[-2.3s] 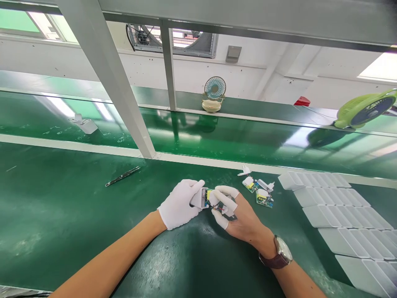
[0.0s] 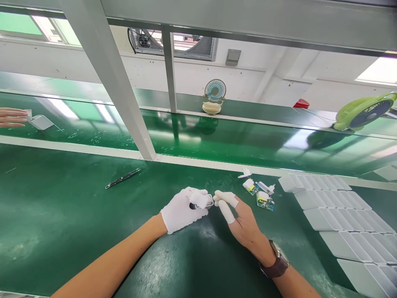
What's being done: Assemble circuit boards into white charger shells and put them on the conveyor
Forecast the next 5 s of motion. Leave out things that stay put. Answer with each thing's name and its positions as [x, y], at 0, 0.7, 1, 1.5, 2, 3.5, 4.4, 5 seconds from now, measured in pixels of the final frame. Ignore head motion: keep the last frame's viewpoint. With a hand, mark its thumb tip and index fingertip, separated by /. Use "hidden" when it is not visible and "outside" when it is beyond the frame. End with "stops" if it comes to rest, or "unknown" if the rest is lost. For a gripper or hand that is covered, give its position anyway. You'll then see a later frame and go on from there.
left hand: [207, 206]/[207, 208] [207, 198]/[205, 188] [208, 198]/[206, 190] [206, 204]/[204, 192] [203, 207]/[205, 201] [206, 207]/[206, 205] [199, 207]/[202, 207] [197, 207]/[203, 204]
right hand: [223, 205]/[215, 193] [213, 213]/[204, 204] [212, 213]/[203, 204] [212, 211]/[205, 205] [215, 210]/[208, 203] [218, 214]/[206, 205] [216, 215]/[212, 223] [214, 212]/[207, 209]

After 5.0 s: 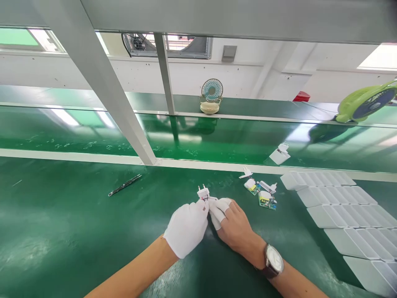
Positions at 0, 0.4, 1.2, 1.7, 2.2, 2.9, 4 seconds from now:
white charger shell: [208, 204] [204, 207] [209, 208] [210, 209] [210, 210] [205, 206] [171, 140]
left hand: [199, 210]/[205, 207] [191, 196]/[197, 196] [205, 208]/[204, 184] [204, 197]/[207, 201] [210, 218]/[210, 190] [208, 215]/[207, 194] [177, 142]/[171, 140]
right hand: [216, 215]/[209, 212] [212, 213]/[203, 204] [215, 214]/[208, 200] [214, 215]/[205, 203] [219, 204]/[209, 199] [215, 209]/[212, 198] [213, 217]/[206, 205]

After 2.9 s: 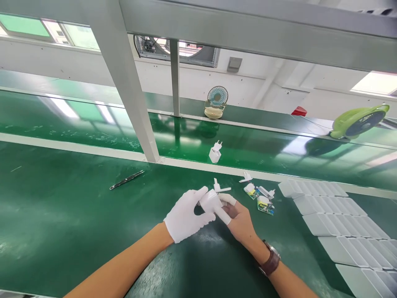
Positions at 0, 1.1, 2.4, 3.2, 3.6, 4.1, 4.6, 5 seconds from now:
white charger shell: [210, 203] [178, 139] [91, 128] stops
white charger shell: hidden hidden hidden [274, 177] [207, 180] [201, 185] stops
circuit board with wired plug cap: [251, 191] [251, 191] [251, 191] [251, 191] [251, 191] [245, 193] [234, 193] [228, 197]
left hand: [209, 214]/[210, 194] [182, 142]/[176, 139] [311, 227]/[311, 223] [273, 180]/[264, 185] [206, 189]/[206, 189] [202, 197]/[202, 202] [197, 196]/[196, 174] [198, 196]/[196, 175]
right hand: [217, 208]/[214, 198] [213, 217]/[208, 205] unknown

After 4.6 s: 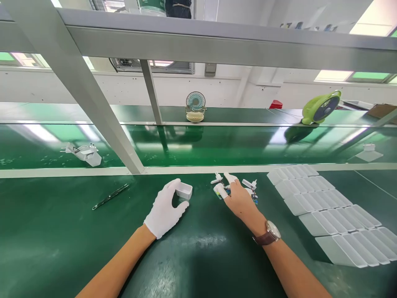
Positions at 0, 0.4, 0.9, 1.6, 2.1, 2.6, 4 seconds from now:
white charger shell: [184, 191] [184, 192] [186, 200] [187, 200] [187, 205] stops
circuit board with wired plug cap: [219, 191] [212, 196] [210, 197] [205, 195] [199, 203] stops
left hand: [183, 201]/[179, 180] [183, 201]/[179, 180] [191, 211]/[182, 182] [186, 210]/[187, 186] [186, 213]/[189, 189] [186, 213]/[190, 190] [188, 210]/[194, 198]
right hand: [221, 187]/[223, 178] [223, 198]/[211, 181] [218, 204]/[210, 185] [214, 205]/[208, 186] [209, 211]/[201, 194] stops

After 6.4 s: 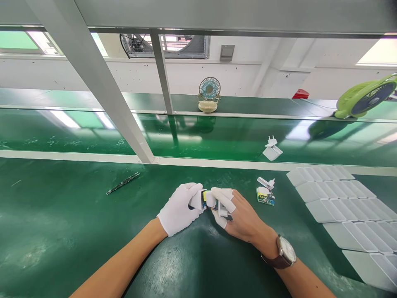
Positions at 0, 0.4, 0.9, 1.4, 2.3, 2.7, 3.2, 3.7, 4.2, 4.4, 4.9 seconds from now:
white charger shell: [197, 199] [197, 200] [200, 202] [202, 200] [202, 201] [205, 203] stops
left hand: [198, 205]/[204, 190] [197, 206]/[204, 190] [201, 209]/[204, 194] [201, 209]/[200, 199] [203, 207]/[203, 192] [202, 201]/[200, 191] [203, 200]/[201, 191] [201, 200]/[198, 187] [199, 213]/[198, 217] [196, 210]/[199, 209] [194, 211]/[200, 210]
right hand: [220, 210]/[212, 192] [219, 209]/[212, 192] [211, 213]/[209, 191] [217, 205]/[209, 191] [210, 209]/[206, 192] [208, 209]/[204, 194] [209, 211]/[202, 201] [210, 212]/[203, 200] [213, 215]/[202, 205] [213, 216]/[201, 207] [216, 217]/[204, 213]

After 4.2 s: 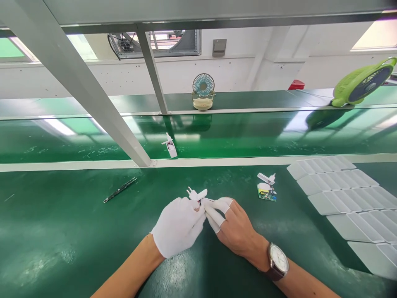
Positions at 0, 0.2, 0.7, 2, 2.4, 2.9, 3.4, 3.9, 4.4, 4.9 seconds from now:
left hand: [200, 216]/[199, 220] [196, 213]/[199, 212] [195, 214]/[200, 212] [198, 212]/[202, 210] [195, 216]/[204, 207] [183, 203]/[186, 195] [196, 210]/[194, 190] [190, 204]/[195, 195] [206, 227]/[196, 191] [205, 222]/[204, 199]
right hand: [214, 216]/[202, 208] [214, 217]/[201, 209] [217, 219]/[204, 215] [213, 221]/[213, 231] [213, 217]/[211, 223] [208, 215]/[197, 206] [207, 217]/[195, 208] [205, 217]/[198, 202] [215, 202]/[208, 191] [210, 207]/[199, 207]

